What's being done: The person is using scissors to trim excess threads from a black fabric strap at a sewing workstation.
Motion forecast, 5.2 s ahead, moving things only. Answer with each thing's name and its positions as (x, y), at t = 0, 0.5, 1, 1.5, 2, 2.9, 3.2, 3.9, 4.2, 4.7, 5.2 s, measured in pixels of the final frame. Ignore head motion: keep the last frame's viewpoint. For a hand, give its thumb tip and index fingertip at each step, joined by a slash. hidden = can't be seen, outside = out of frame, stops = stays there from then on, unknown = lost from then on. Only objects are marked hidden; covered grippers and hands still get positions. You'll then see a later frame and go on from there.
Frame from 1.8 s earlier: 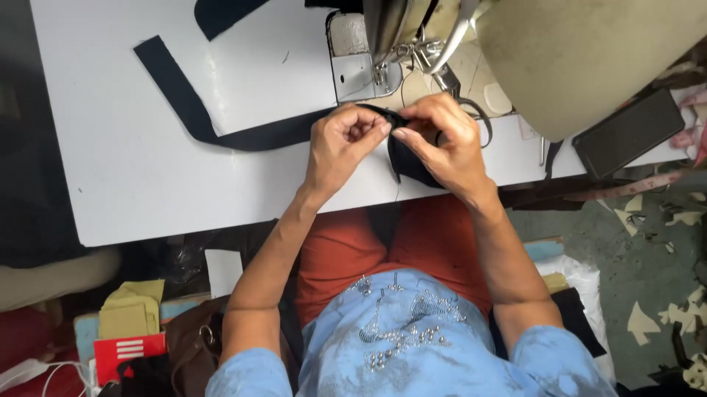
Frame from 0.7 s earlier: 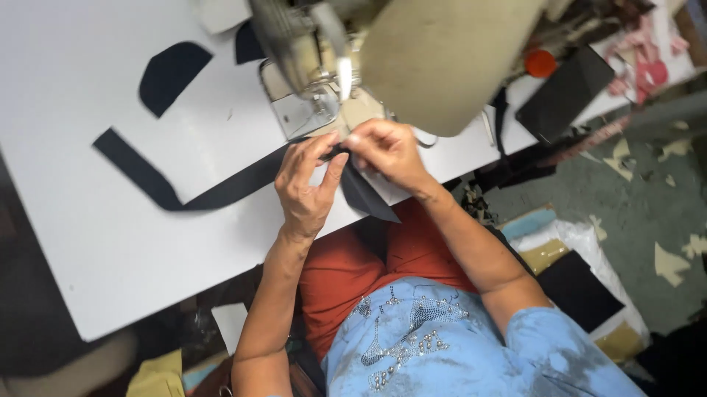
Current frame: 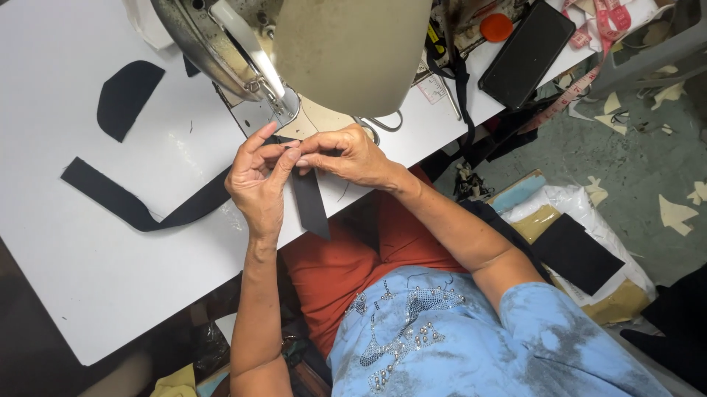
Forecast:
black fabric strap: (294, 154) (282, 147) (285, 145) (281, 153) (273, 154) (280, 154) stops
needle with light blue thread: hidden hidden hidden hidden (274, 151) (284, 147) (284, 149) (284, 150) stops
left hand: (295, 147)/(273, 124) (265, 145)/(248, 124) (275, 145)/(256, 129) (276, 152)/(260, 147) (265, 154)/(246, 142) (268, 155)/(250, 140) (270, 158)/(253, 141) stops
right hand: (299, 162)/(292, 156) (467, 101)/(462, 87) unknown

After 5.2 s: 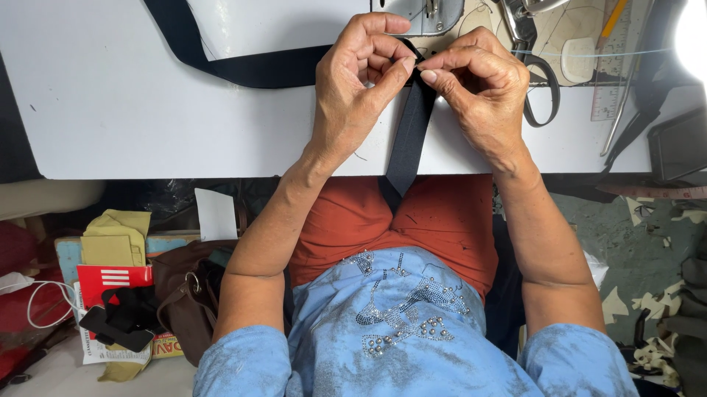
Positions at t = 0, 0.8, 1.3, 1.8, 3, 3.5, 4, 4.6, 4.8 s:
needle with light blue thread: (420, 66) (435, 63) (444, 79) (445, 47) (435, 52) (435, 58) (424, 57) stops
left hand: (409, 62)/(406, 30) (403, 56)/(399, 27) (405, 52)/(397, 27) (417, 58)/(410, 33) (404, 48)/(393, 24) (408, 53)/(395, 28) (414, 55)/(403, 29) (413, 54)/(395, 31) (413, 52)/(395, 29)
right hand: (420, 69)/(425, 64) (439, 68)/(445, 63) (449, 78)/(452, 73) (446, 47)/(451, 55) (439, 48)/(443, 52) (437, 56)/(443, 56) (428, 59)/(434, 69) stops

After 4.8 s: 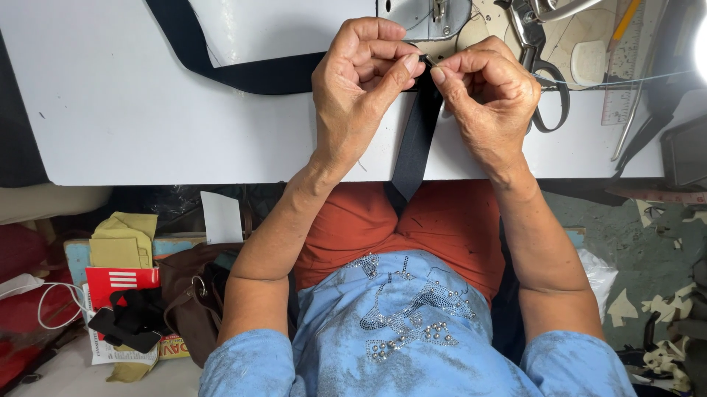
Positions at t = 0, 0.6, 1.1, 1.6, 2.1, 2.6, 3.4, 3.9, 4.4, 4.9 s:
needle with light blue thread: (432, 63) (430, 67) (428, 69) (427, 72) (395, 145) (463, 64) (422, 81) (592, 34) (574, 87) (636, 135)
left hand: (419, 62)/(400, 39) (415, 61)/(398, 38) (415, 61)/(400, 39) (416, 60)/(401, 40) (410, 58)/(398, 39) (417, 64)/(407, 40) (417, 63)/(405, 40) (415, 65)/(407, 41) (410, 64)/(410, 35) (408, 60)/(415, 55)
right hand: (435, 65)/(442, 76) (432, 68)/(438, 70) (428, 67)/(435, 72) (427, 69)/(435, 72) (404, 142)/(400, 132) (467, 72)/(468, 57) (428, 84)/(429, 88) (593, 33)/(597, 33) (583, 91)/(581, 88) (635, 147)/(638, 138)

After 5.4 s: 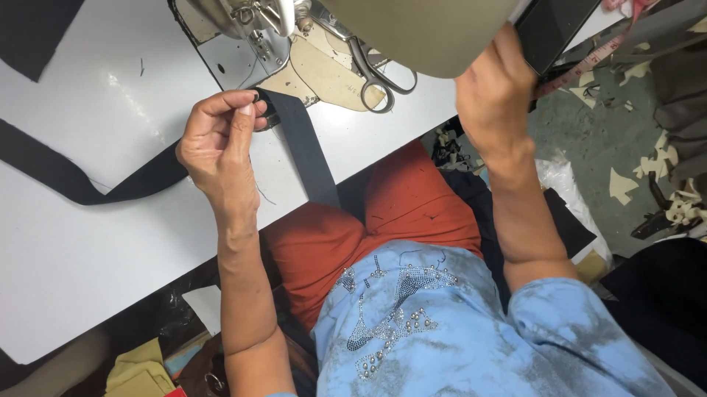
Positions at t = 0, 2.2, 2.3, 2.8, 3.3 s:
right hand: (484, 45)/(462, 39) (577, 6)/outside (558, 1)/outside (521, 17)/outside (521, 14)/outside

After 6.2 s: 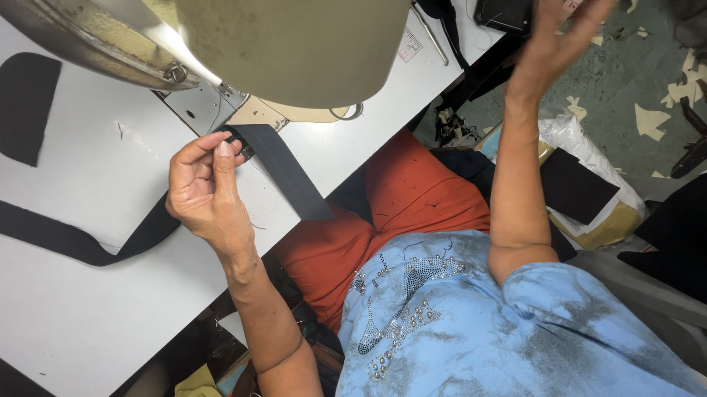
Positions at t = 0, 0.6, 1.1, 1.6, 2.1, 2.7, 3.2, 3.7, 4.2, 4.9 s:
black fabric strap: (236, 132) (228, 134) (218, 151) (217, 149) (222, 126) (241, 128) (229, 142) (223, 150) (227, 146) (232, 150)
black-handled metal scissors: (347, 111) (347, 111) (347, 111) (347, 111) (347, 111) (347, 111) (347, 111) (347, 111) (254, 103) (322, 80)
left hand: (219, 144)/(218, 139) (213, 141)/(202, 134) (209, 150)/(196, 142) (207, 154)/(195, 148) (225, 131)/(208, 122) (238, 127)/(230, 119) (228, 149)/(226, 136) (221, 153)/(217, 141) (232, 152)/(216, 149) (236, 156)/(229, 147)
right hand: (575, 2)/outside (285, 155)/(275, 147) (257, 133)/(246, 112) (229, 158)/(223, 136) (225, 127)/(233, 130) (240, 129)/(243, 129) (239, 147)/(244, 146) (245, 164)/(248, 162) (340, 105)/(333, 89) (380, 90)/(377, 76)

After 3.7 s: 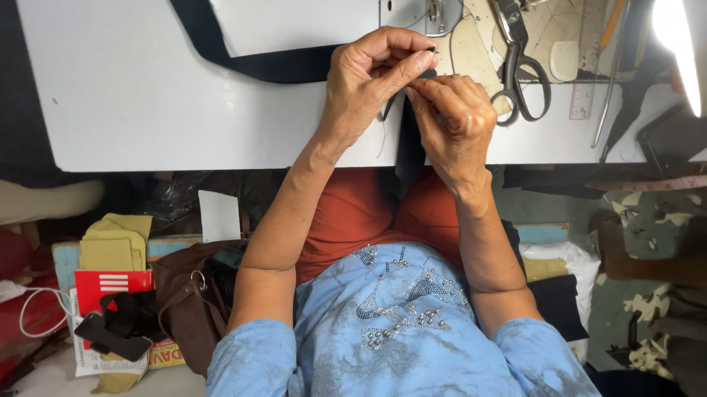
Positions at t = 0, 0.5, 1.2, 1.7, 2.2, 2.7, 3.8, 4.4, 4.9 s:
black-handled metal scissors: (515, 44) (514, 48) (548, 77) (471, 141) (466, 140) stops
left hand: (428, 60)/(432, 48) (434, 68)/(421, 54) (434, 73)/(431, 62) (434, 71)/(429, 63) (433, 74)/(428, 64) stops
right hand: (409, 86)/(415, 86) (511, 108)/(521, 91) (537, 124)/(547, 111) (471, 203)/(492, 206) (462, 202)/(491, 205) (464, 201)/(490, 203) (462, 200)/(489, 201) (461, 199)/(491, 202) (455, 191)/(484, 200)

